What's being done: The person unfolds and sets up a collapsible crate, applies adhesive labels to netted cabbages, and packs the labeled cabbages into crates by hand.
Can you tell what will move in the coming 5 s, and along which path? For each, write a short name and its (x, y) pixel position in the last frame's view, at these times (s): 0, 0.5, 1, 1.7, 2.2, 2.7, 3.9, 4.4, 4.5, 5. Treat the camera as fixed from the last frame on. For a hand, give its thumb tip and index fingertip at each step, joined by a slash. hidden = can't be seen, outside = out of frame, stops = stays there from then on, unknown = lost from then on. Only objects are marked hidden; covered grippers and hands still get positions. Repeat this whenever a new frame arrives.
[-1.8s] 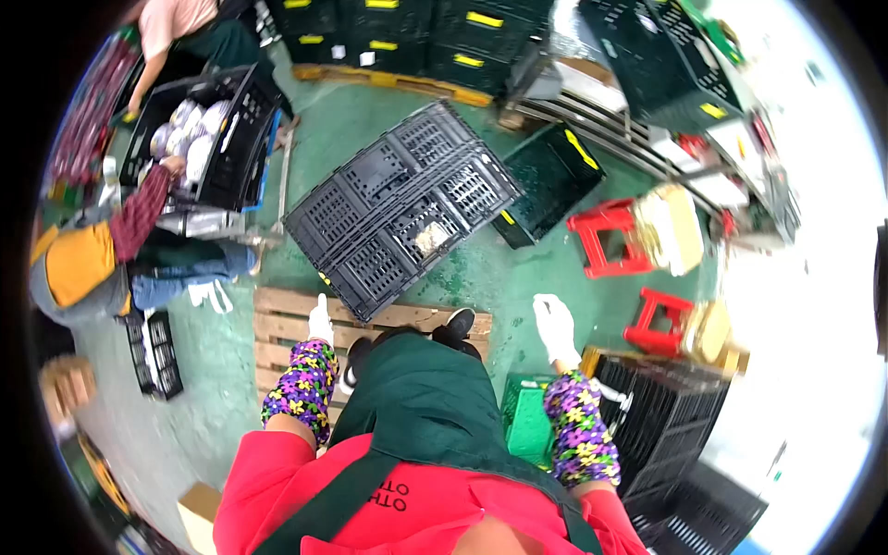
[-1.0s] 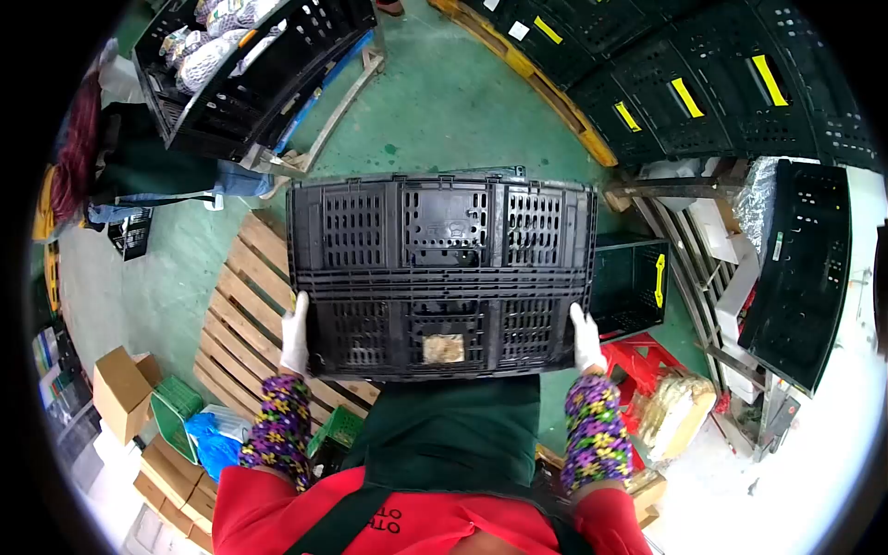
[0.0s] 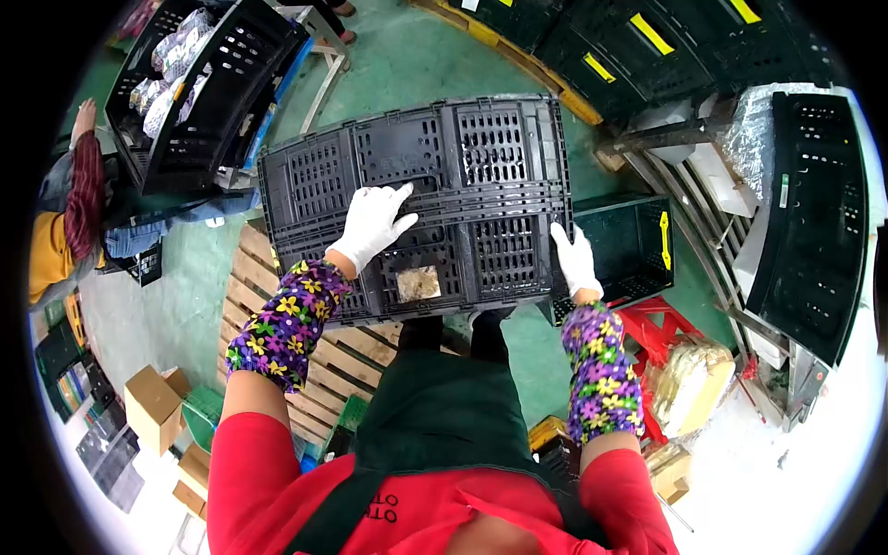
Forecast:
black collapsible crate: (419, 208) (377, 202) (404, 225) (393, 195) (458, 198) (780, 300) stops
red stool with padded seat: (674, 375) (674, 375) (674, 375) (674, 375) (674, 375) (674, 375) (688, 326) (651, 350) (625, 377) (583, 395)
left hand: (411, 216)/(407, 189) (369, 89)/(362, 64) (404, 294)/(391, 276) (347, 256)/(336, 248) (258, 201)/(272, 186) (434, 155)/(444, 134) (735, 324)/(735, 303) (721, 368)/(724, 348) (704, 393)/(709, 374) (697, 356)/(698, 339)
right hand: (555, 228)/(572, 223) (390, 243)/(402, 235) (441, 277)/(441, 269) (521, 203)/(525, 208) (714, 272)/(734, 253) (832, 313)/(850, 311) (705, 407)/(693, 412) (676, 432)/(666, 424) (648, 447)/(641, 438) (610, 466)/(601, 457)

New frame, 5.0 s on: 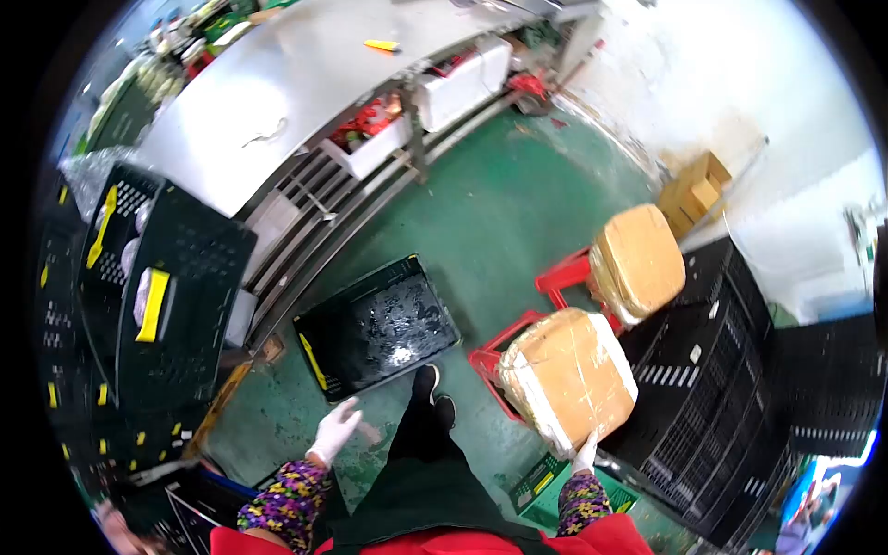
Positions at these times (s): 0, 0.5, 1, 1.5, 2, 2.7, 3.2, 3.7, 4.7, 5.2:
netted purple cabbage: hidden (164, 330) (164, 330) (157, 313) (140, 469) outside outside outside stops
pair of netted purple cabbages: hidden (154, 307) (154, 307) (154, 307) (154, 307) (174, 286) (182, 496) (237, 532) outside outside
left hand: (361, 413)/(355, 398) (275, 467)/(270, 444) (186, 470)/(183, 455) (177, 485)/(178, 474) (114, 477)/(112, 433) outside outside outside outside outside
right hand: (596, 432)/(591, 429) (586, 360)/(602, 345) (128, 324)/(148, 291) (151, 297)/(159, 303) (105, 329)/(98, 309) (169, 293)/(165, 270) (191, 491)/(194, 476) (231, 525)/(230, 516) outside/(269, 551) outside

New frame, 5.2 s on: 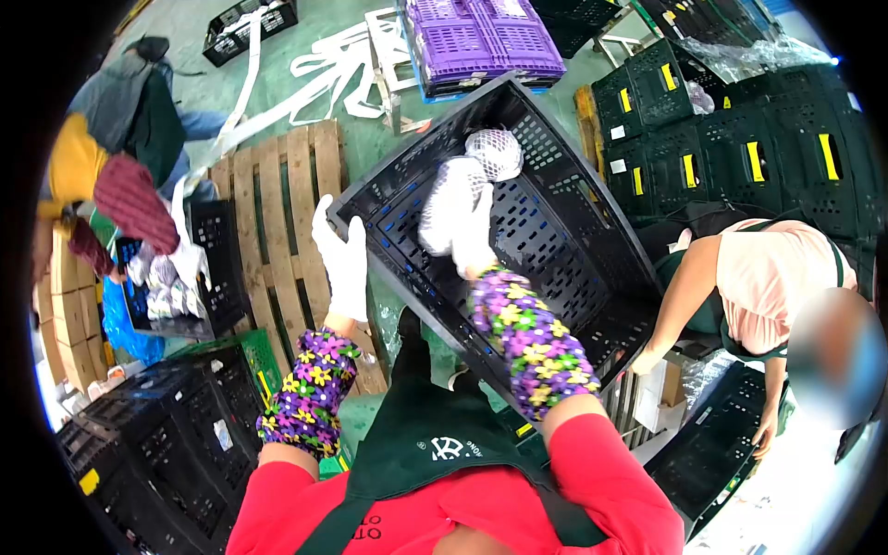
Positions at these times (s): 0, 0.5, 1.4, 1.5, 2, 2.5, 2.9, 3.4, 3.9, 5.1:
pair of netted purple cabbages: (452, 204) (473, 161) stops
netted purple cabbage: (744, 394) (744, 394) (744, 394) (744, 394) (744, 394) (730, 406) (708, 429) (750, 491) (740, 470) (380, 314)
left hand: (358, 219)/(327, 197) (335, 176)/(317, 156) (445, 288)/(396, 266) (459, 302)/(410, 275) (509, 308)/(459, 276) (402, 344)/(364, 327) (416, 435)/(374, 424) (428, 423)/(391, 407) (509, 390)/(494, 369) (236, 408)/(239, 402)
right hand: (458, 198)/(483, 185) (486, 231)/(481, 211) (695, 513)/(707, 508) (705, 527)/(719, 524) (732, 506)/(740, 502) (742, 413)/(742, 418) (719, 429)/(716, 430) (756, 475)/(760, 460) (745, 483)/(753, 471) (390, 308)/(396, 274)

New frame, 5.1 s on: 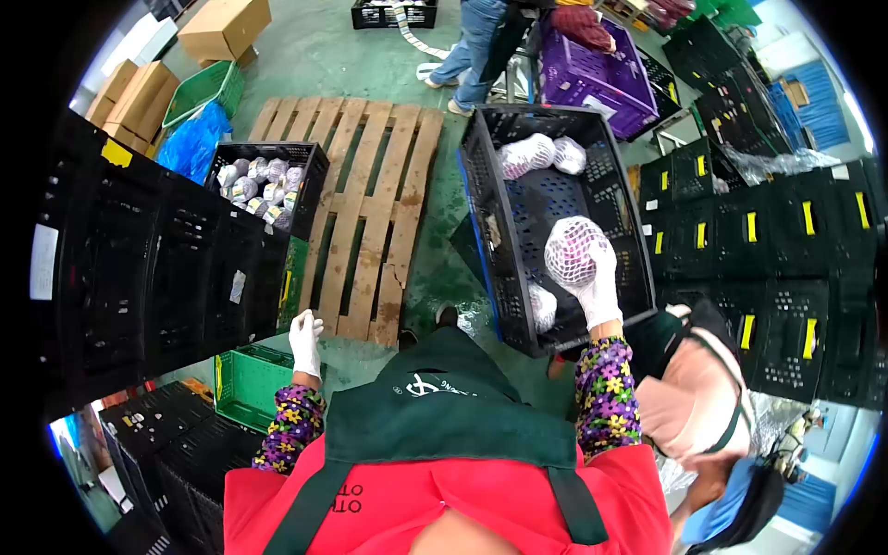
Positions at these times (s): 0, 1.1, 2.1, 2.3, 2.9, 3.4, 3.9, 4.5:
netted purple cabbage: (576, 251) (570, 141) outside hidden hidden hidden hidden hidden
left hand: (309, 314)/(311, 311) (309, 141)/(310, 149) (319, 8)/(319, 15) outside (318, 5)/(314, 8) outside outside outside
right hand: (593, 246)/(587, 233) (581, 147)/(591, 172) outside outside outside outside outside outside/(616, 1)

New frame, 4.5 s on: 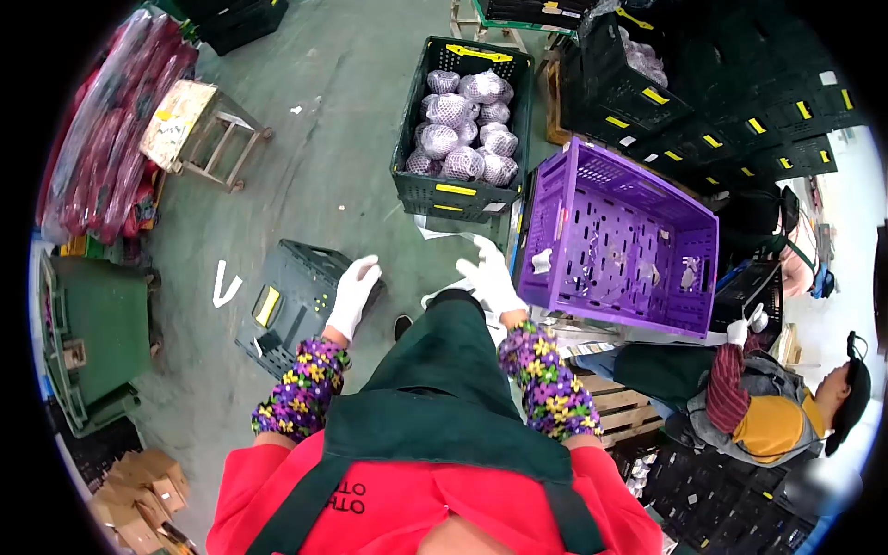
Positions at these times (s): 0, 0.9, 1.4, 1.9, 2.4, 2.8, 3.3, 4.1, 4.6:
netted purple cabbage: hidden (458, 126) (575, 81) (604, 170) (596, 174) stops
netted purple cabbage: hidden (475, 154) (605, 126) (591, 202) stops
netted purple cabbage: (438, 140) (438, 140) (438, 140) (438, 140) (438, 140) (451, 132) (619, 220) (605, 250) (605, 250)
netted purple cabbage: (483, 87) (483, 87) (483, 87) (483, 87) (483, 87) (483, 87) (483, 87) (483, 87) (502, 94)
left hand: (376, 269)/(376, 258) (464, 104)/(463, 110) (593, 56)/(599, 68) (613, 176)/(617, 175) (511, 71)/(509, 66) (476, 80)/(471, 85) (576, 87)/(584, 81) (522, 66)/(515, 62) (514, 75)/(513, 66)
right hand: (460, 266)/(478, 240) (491, 138)/(484, 149) (620, 116)/(630, 125) (611, 194)/(608, 209) (520, 86)/(529, 87) (484, 84)/(482, 94) (648, 149)/(655, 163) (554, 81)/(559, 86) (521, 108)/(528, 128)

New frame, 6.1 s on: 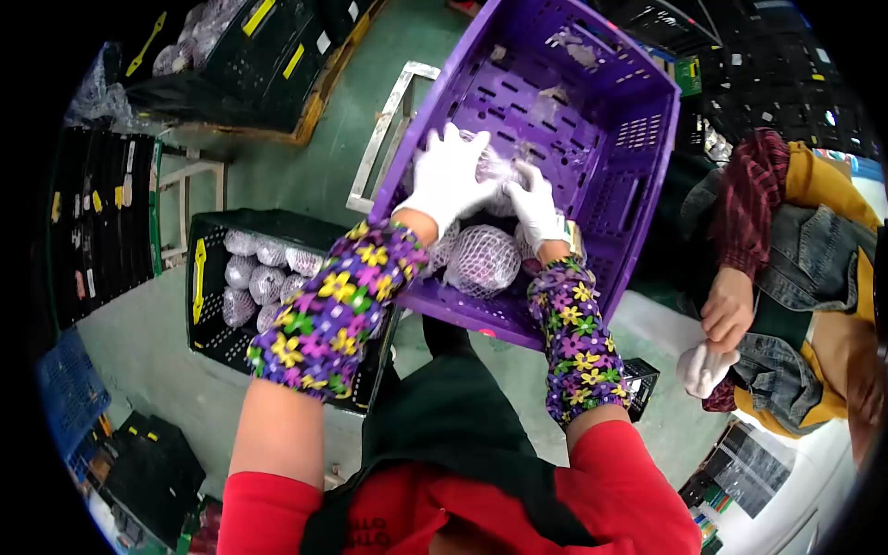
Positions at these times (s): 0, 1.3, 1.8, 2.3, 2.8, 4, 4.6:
netted purple cabbage: hidden (313, 271) (320, 276) (244, 282) (525, 99) hidden (341, 161)
netted purple cabbage: hidden (330, 305) (332, 307) (341, 345) (576, 192) hidden (396, 228)
netted purple cabbage: (336, 318) (336, 318) (336, 318) (336, 318) hidden (339, 324) (257, 365)
netted purple cabbage: hidden (310, 290) (310, 290) hidden hidden (331, 300) (251, 330)
left hand: (493, 183)/(481, 133) (314, 258)/(295, 277) (304, 284)/(302, 273) (185, 303)/(227, 256) (530, 124)/(541, 84) (321, 321)/(326, 326) (219, 367)/(239, 345)
right hand: (508, 184)/(524, 162) (328, 307)/(346, 289) (331, 310)/(346, 288) (366, 387)/(376, 279) (556, 192)/(567, 163) (326, 304)/(336, 277) (264, 338)/(267, 290)

